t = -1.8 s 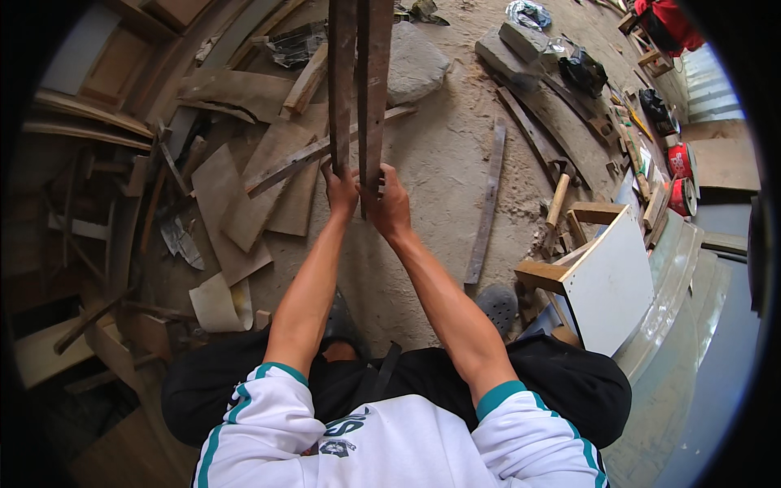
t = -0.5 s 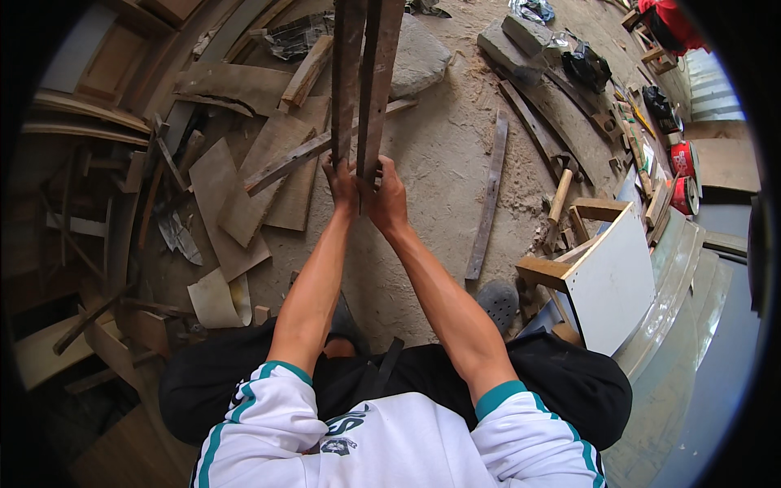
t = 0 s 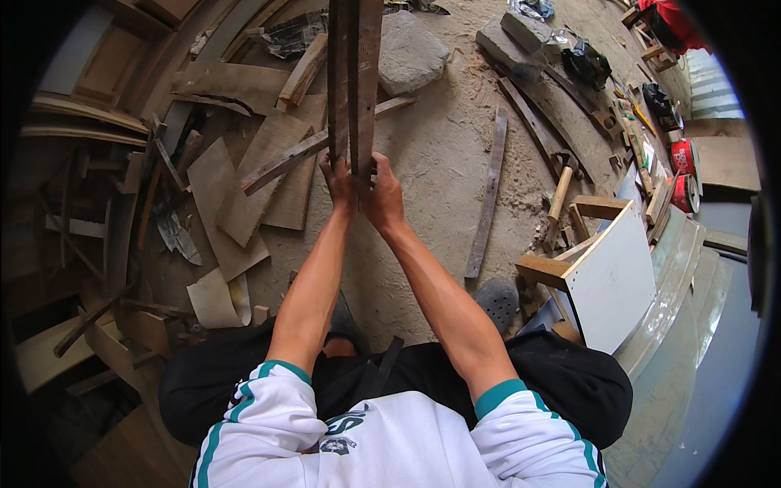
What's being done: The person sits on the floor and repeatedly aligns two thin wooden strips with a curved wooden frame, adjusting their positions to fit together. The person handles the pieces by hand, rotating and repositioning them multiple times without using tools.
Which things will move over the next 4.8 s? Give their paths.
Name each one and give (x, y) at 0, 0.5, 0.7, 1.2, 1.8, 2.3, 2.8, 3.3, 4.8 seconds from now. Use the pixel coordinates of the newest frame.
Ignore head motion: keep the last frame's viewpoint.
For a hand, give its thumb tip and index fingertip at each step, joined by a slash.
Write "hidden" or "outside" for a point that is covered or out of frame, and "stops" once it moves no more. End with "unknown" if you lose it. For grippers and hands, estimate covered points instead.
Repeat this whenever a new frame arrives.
cross-shaped wooden frame: (338, 129) (337, 130) (336, 129) (329, 129) (347, 130) (377, 130) (383, 132) (391, 128) (364, 140)
brown wooden strip: (364, 85) (360, 86) (362, 87) (484, 147) (479, 159) stops
left hand: (341, 156)/(333, 150) (340, 156)/(333, 150) (338, 155)/(331, 149) (342, 146)/(338, 152) (357, 143)/(363, 151) (386, 145)/(395, 152) (413, 150)/(403, 151) (416, 148)/(406, 145) (376, 160)/(357, 154)
right hand: (356, 178)/(370, 155) (355, 177)/(370, 156) (353, 174)/(369, 154) (446, 177)/(468, 178) (453, 149)/(475, 145) (506, 102)/(500, 109) (508, 134)/(504, 128) (509, 137)/(507, 134) (374, 97)/(401, 80)

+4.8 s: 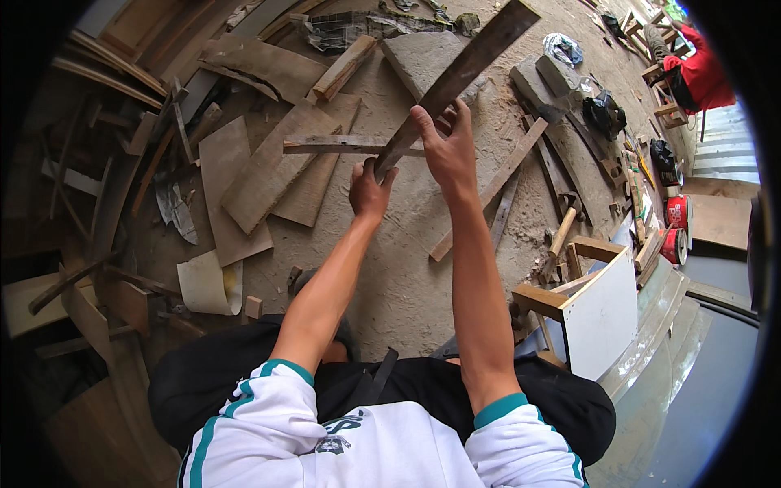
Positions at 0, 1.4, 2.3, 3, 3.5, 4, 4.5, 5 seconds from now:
cross-shaped wooden frame: (393, 149) (366, 145) (379, 122) (378, 155) (384, 137) (402, 125) stops
brown wooden strip: (492, 189) (492, 189) (492, 189) (492, 189) (492, 189) (491, 185) (531, 146) (355, 126)
left hand: (396, 171)/(378, 161) (355, 133)/(361, 135) (394, 101)/(374, 93) (344, 176)/(340, 152) (381, 135)/(367, 134) (395, 129)/(388, 123) (377, 119)/(377, 108) (367, 129)/(379, 119)
right hand: (421, 110)/(445, 99) (482, 99)/(473, 100) (360, 178)/(373, 143) (260, 192)/(277, 146) (463, 143)/(471, 140) (465, 198)/(487, 203) (471, 184)/(493, 175) (431, 186)/(435, 165)

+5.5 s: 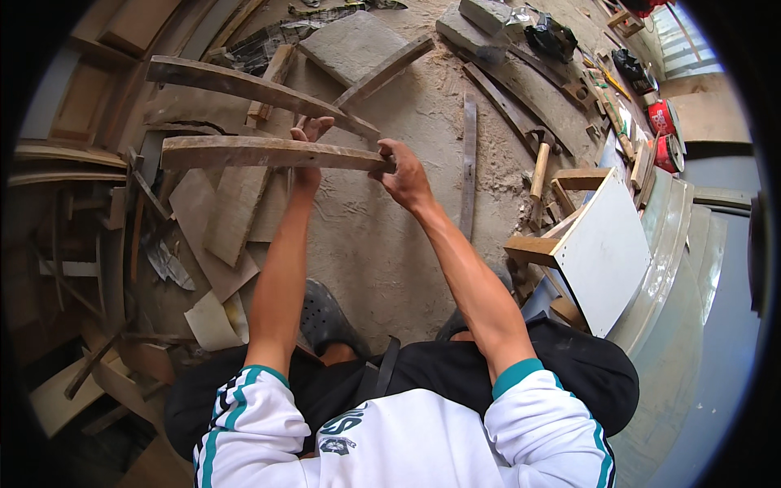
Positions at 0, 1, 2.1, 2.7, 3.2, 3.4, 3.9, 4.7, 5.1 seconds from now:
brown wooden strip: (283, 152) (297, 124) (293, 119) (295, 118) (291, 114) (290, 113) (290, 112) (282, 111) (281, 109)
gray-brown wooden strip with holes: (469, 173) (469, 173) (441, 144) (426, 149) (418, 150) (416, 149) (409, 156) (407, 138) (408, 137)
left hand: (293, 132)/(330, 121) (342, 148)/(334, 128) (344, 142)/(339, 128) (344, 142)/(340, 127) (346, 140)/(341, 126) (346, 141)/(340, 124) (348, 141)/(344, 128) stops
right hand: (375, 172)/(378, 148) (404, 153)/(414, 138) (433, 165)/(427, 138) (417, 166)/(425, 140) (416, 163)/(419, 143) (419, 164)/(419, 144) (410, 172)/(408, 149) (375, 159)/(389, 154) (375, 161)/(390, 154)

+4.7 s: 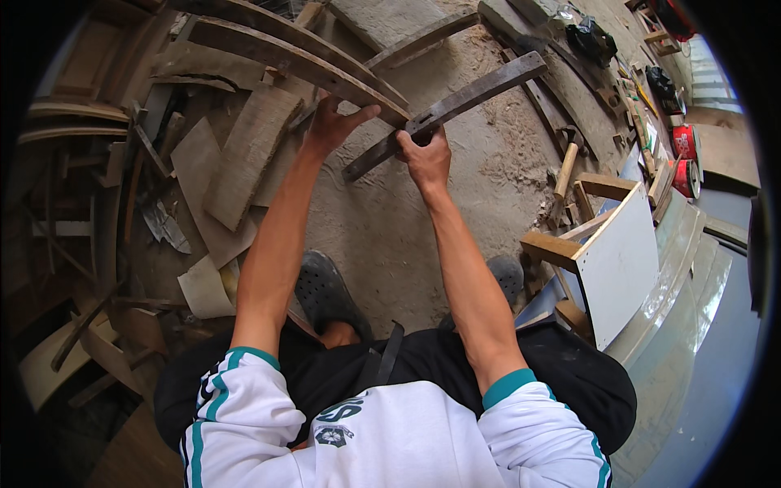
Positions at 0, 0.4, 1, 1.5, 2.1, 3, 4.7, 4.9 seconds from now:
right hand: (403, 131)/(417, 128) (402, 133)/(417, 128) (411, 141)/(421, 126) (414, 140)/(423, 127) (416, 141)/(422, 128) (416, 136)/(421, 131) (409, 142)/(420, 118) (411, 144)/(420, 119)

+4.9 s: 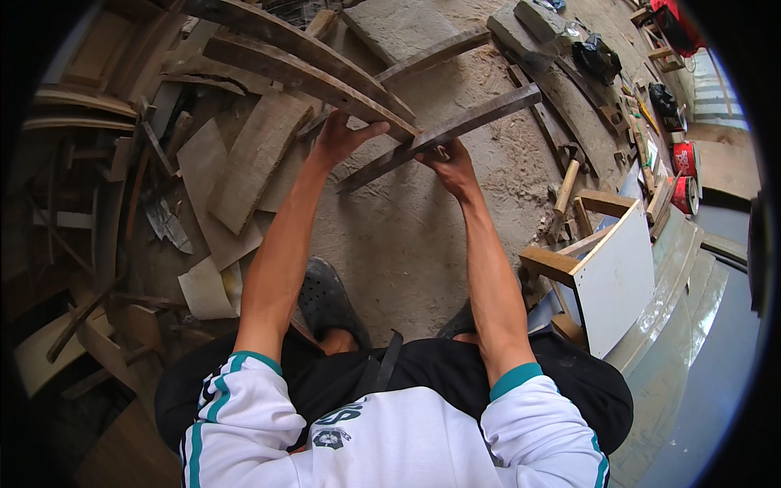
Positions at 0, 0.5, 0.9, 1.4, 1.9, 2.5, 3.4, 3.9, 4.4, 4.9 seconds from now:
brown wooden strip: (317, 81) (310, 96) (308, 103) (313, 97) (312, 96) (312, 99) (313, 97) (318, 95) (309, 108) (307, 109)
left hand: (384, 128)/(376, 105) (383, 138)/(369, 113) (384, 143)/(376, 120) (389, 137)/(372, 96) (386, 137)/(374, 99) (386, 137)/(368, 94) (386, 139)/(373, 100) (388, 141)/(364, 96) (382, 147)/(380, 127) (383, 145)/(381, 128)
right hand: (416, 157)/(426, 132) (416, 163)/(422, 137) (414, 166)/(421, 139) (414, 164)/(422, 138) (413, 164)/(420, 137) (412, 164)/(420, 138) (413, 165)/(420, 138) (415, 165)/(420, 139) (413, 165)/(417, 140) (408, 166)/(412, 140)

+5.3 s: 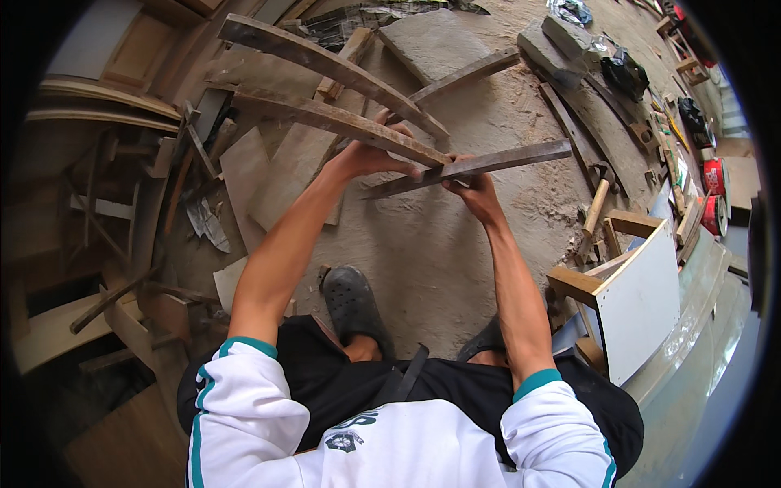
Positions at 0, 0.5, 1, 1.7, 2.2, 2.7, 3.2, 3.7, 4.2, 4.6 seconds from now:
cross-shaped wooden frame: (405, 107) (408, 106) (405, 103) (404, 111) (402, 115) (403, 114) (403, 111) (403, 112) (407, 132) (411, 142)
brown wooden strip: (345, 123) (344, 110) (362, 111) (356, 125) (346, 133) (329, 138) (329, 138) (335, 133) (320, 130) (324, 152)
gray-brown wooden strip with holes: (466, 167) (469, 168) (502, 187) (503, 211) stops
left hand: (414, 179)/(413, 153) (415, 162)/(404, 108) (415, 153)/(403, 109) (413, 160)/(405, 120) (412, 169)/(405, 125) (416, 181)/(410, 153) (411, 174)/(400, 144) (410, 130)/(401, 106) (407, 152)/(408, 134) (419, 167)/(407, 137)
right hand: (442, 184)/(451, 163) (438, 183)/(446, 164) (486, 197)/(488, 184) (499, 209)/(506, 216) (459, 184)/(460, 164) (450, 182)/(448, 170) (450, 180)/(445, 166) (452, 183)/(454, 167) (448, 167)/(448, 152) (447, 172)/(446, 157)

